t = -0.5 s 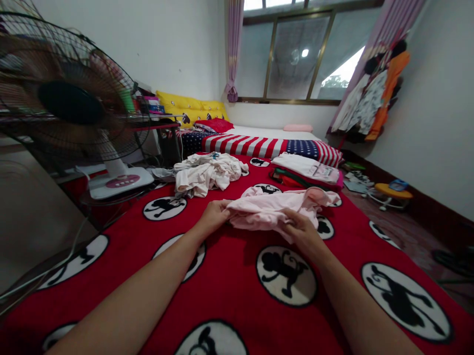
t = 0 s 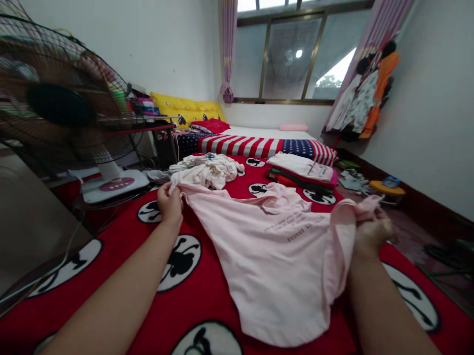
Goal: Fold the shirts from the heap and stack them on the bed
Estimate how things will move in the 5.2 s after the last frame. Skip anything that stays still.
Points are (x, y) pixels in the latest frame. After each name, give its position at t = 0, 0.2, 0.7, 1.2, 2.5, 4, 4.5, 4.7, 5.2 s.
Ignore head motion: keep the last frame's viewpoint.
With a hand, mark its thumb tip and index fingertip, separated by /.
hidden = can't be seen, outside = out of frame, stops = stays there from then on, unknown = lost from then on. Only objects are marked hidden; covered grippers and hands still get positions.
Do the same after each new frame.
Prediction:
light pink T-shirt: (276, 254) (274, 254) (265, 256) (265, 255) (291, 248) (286, 150) (274, 221) (270, 241) (268, 235)
left hand: (178, 188)/(174, 183) (193, 187)/(193, 179) (225, 205)/(227, 193) (220, 210)/(213, 212) (214, 184)/(220, 186) (145, 73)/(151, 72) unknown
right hand: (365, 206)/(373, 204) (349, 202)/(354, 195) (277, 230)/(272, 225) (275, 232)/(283, 240) (313, 200)/(308, 200) unknown

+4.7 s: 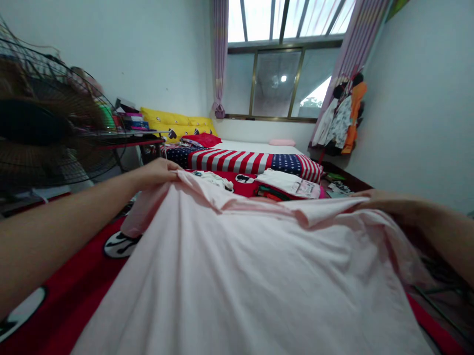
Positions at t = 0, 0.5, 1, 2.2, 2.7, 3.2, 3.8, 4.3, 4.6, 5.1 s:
light pink T-shirt: (259, 271) (256, 264) (253, 263) (262, 311) (259, 318) (257, 314) (269, 283) (271, 282) (271, 281) (258, 278)
right hand: (349, 196)/(345, 205) (304, 205)/(304, 205) (281, 212)/(279, 206) unknown

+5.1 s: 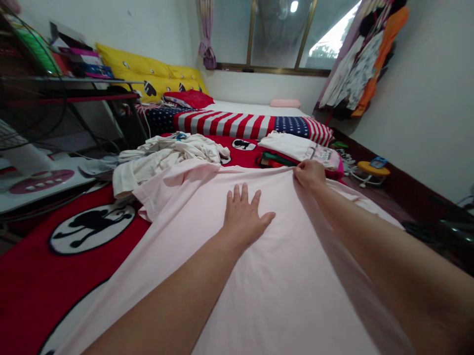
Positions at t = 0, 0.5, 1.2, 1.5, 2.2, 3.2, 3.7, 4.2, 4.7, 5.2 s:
light pink T-shirt: (259, 254) (270, 264) (260, 259) (254, 256) (251, 252) (239, 263) (240, 261) (240, 262) (241, 262) (246, 266)
left hand: (274, 213)/(259, 191) (274, 213)/(260, 192) (263, 207)/(255, 190) (235, 173)/(238, 167) (227, 166)/(228, 161) (170, 186)/(159, 169) (144, 152)/(140, 154) (144, 147)/(132, 144) (141, 174)/(129, 171) (168, 137)/(156, 138)
right hand: (296, 171)/(295, 173) (298, 202)/(301, 189) (267, 198)/(267, 187) stops

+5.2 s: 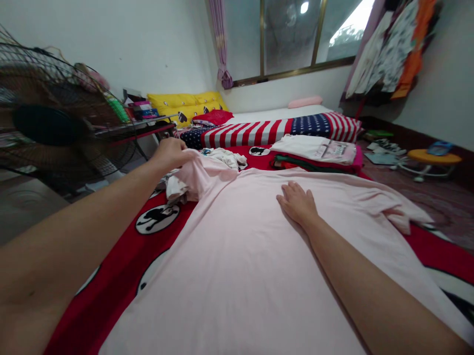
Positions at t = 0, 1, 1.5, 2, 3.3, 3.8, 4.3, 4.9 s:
light pink T-shirt: (263, 251) (265, 269) (270, 263) (288, 240) (300, 236) (294, 231) (294, 228) (294, 240)
left hand: (198, 154)/(191, 156) (159, 326)/(152, 321) outside/(192, 337) (305, 310)/(293, 316) (275, 214)/(269, 198) stops
right hand: (280, 195)/(283, 187) (274, 181)/(284, 192) (258, 170)/(261, 172) (279, 174)/(282, 176) (290, 178)/(294, 178) (248, 167)/(251, 169) (247, 168)/(249, 168) (267, 186)/(267, 173)

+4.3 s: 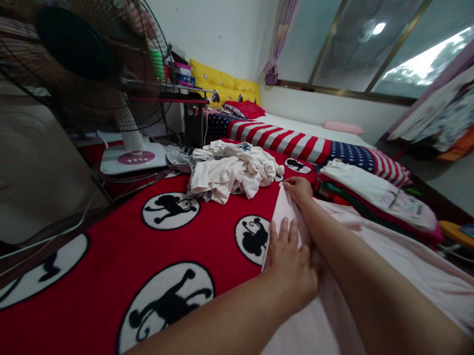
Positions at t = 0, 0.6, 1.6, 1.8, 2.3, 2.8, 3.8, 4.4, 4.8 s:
light pink T-shirt: (322, 276) (336, 306) (358, 327) (359, 331) (325, 325) outside (331, 347) (314, 292) (315, 292)
left hand: (323, 263)/(309, 236) (322, 263)/(312, 235) (320, 262)/(311, 235) (322, 259)/(310, 229) (310, 241)/(298, 211) (313, 250)/(314, 239) (288, 220)/(290, 208) (281, 222)/(290, 204) (282, 224)/(294, 204)
right hand: (283, 181)/(283, 181) (309, 216)/(309, 199) outside (433, 195)/(439, 199) (309, 220)/(310, 209) outside unknown

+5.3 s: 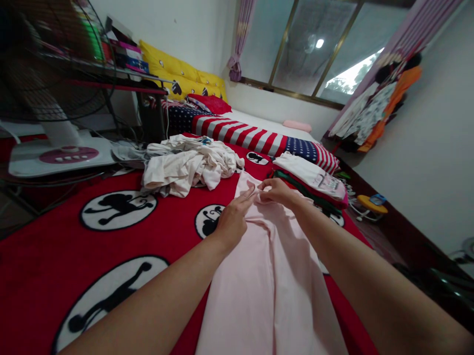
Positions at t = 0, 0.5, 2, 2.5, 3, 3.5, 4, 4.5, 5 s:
light pink T-shirt: (270, 261) (269, 261) (271, 262) (271, 263) (270, 266) (269, 283) (266, 273) (260, 284) (272, 329)
left hand: (239, 215)/(260, 193) (256, 211)/(257, 199) (256, 217)/(254, 203) (256, 216)/(254, 202) (256, 216)/(254, 203) (255, 215)/(254, 201) (282, 213)/(279, 199) (282, 214)/(280, 201) (201, 300)/(227, 293)
right hand: (261, 194)/(260, 193) (256, 192)/(255, 183) (275, 196)/(274, 192) (271, 187)/(269, 185) (284, 198)/(280, 194) (329, 283)/(321, 279) (330, 304)/(324, 310) (293, 249)/(291, 226) outside/(325, 335)

